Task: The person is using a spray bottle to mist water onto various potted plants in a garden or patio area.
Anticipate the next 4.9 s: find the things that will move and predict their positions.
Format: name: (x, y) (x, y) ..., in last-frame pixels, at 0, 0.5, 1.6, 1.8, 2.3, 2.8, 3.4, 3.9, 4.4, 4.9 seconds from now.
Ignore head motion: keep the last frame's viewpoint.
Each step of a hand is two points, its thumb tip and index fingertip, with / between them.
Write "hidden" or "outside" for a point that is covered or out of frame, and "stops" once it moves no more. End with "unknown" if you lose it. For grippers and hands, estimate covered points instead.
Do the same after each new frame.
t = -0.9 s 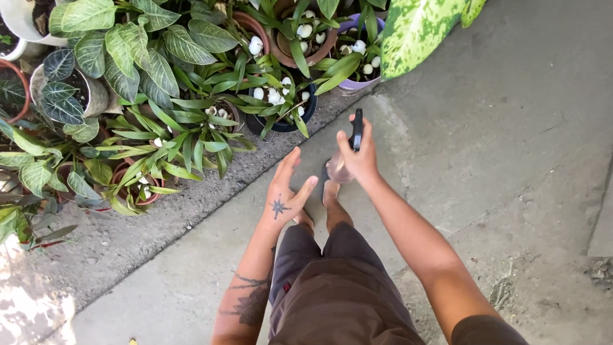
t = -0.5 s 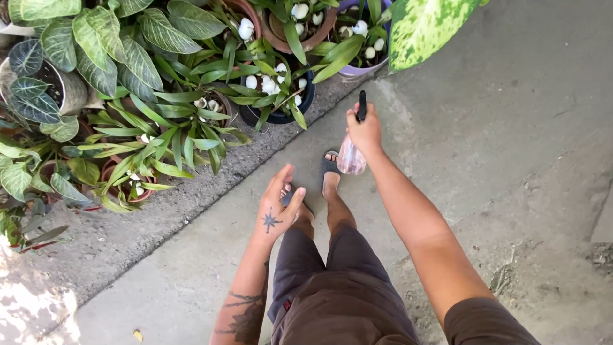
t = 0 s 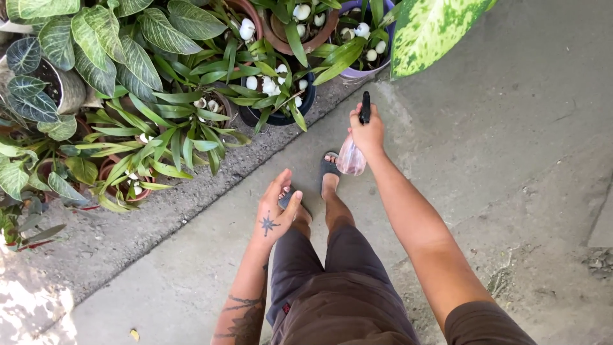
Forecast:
pink spray bottle with black nozzle: (355, 143) (349, 152) (338, 140) (339, 139) (342, 133) (340, 130) (338, 129) (346, 129) (347, 133) (342, 133)
left hand: (299, 194)/(288, 171) (290, 200)/(283, 180) (312, 174)/(308, 158) (312, 171)/(308, 157) (313, 154)/(309, 143) (320, 153)/(316, 141) (312, 142)/(309, 129) (312, 136)/(308, 121) stops
right hand: (351, 113)/(355, 111) (347, 123)/(352, 121) (339, 115)/(343, 114) (340, 115)/(345, 113) (344, 110)/(346, 109) (342, 109)/(344, 107) (339, 108)/(342, 106) (351, 105)/(353, 104) (350, 110)/(352, 109) (344, 111)/(345, 110)

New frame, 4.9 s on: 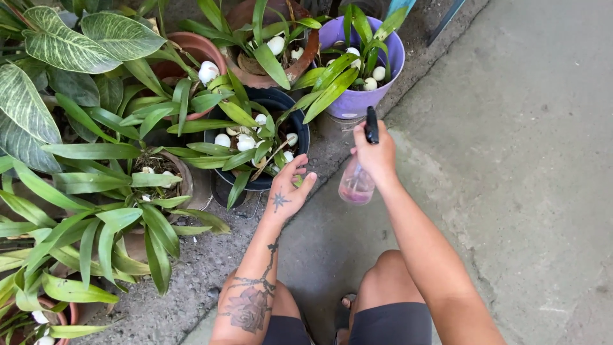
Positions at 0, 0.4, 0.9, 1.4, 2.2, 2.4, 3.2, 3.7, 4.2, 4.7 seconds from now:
pink spray bottle with black nozzle: (361, 168) (361, 168) (333, 170) (289, 173) (257, 185) (257, 184) stops
left hand: (314, 176)/(304, 157) (313, 177)/(303, 157) (310, 182)/(293, 152) (309, 174)/(281, 127) (256, 155)/(256, 145) (255, 154)/(255, 144) (253, 152)/(252, 141) (256, 151)/(253, 135) (254, 154)/(254, 142) (252, 141)/(256, 136)
right hand: (355, 129)/(357, 131) (359, 129)/(361, 130) (322, 133)/(327, 129) (264, 157)/(284, 133) (268, 161)/(278, 126) (273, 150)/(282, 120) (309, 73)/(310, 77) (313, 84)/(315, 90) (309, 88)/(312, 91) (307, 85)/(308, 96)

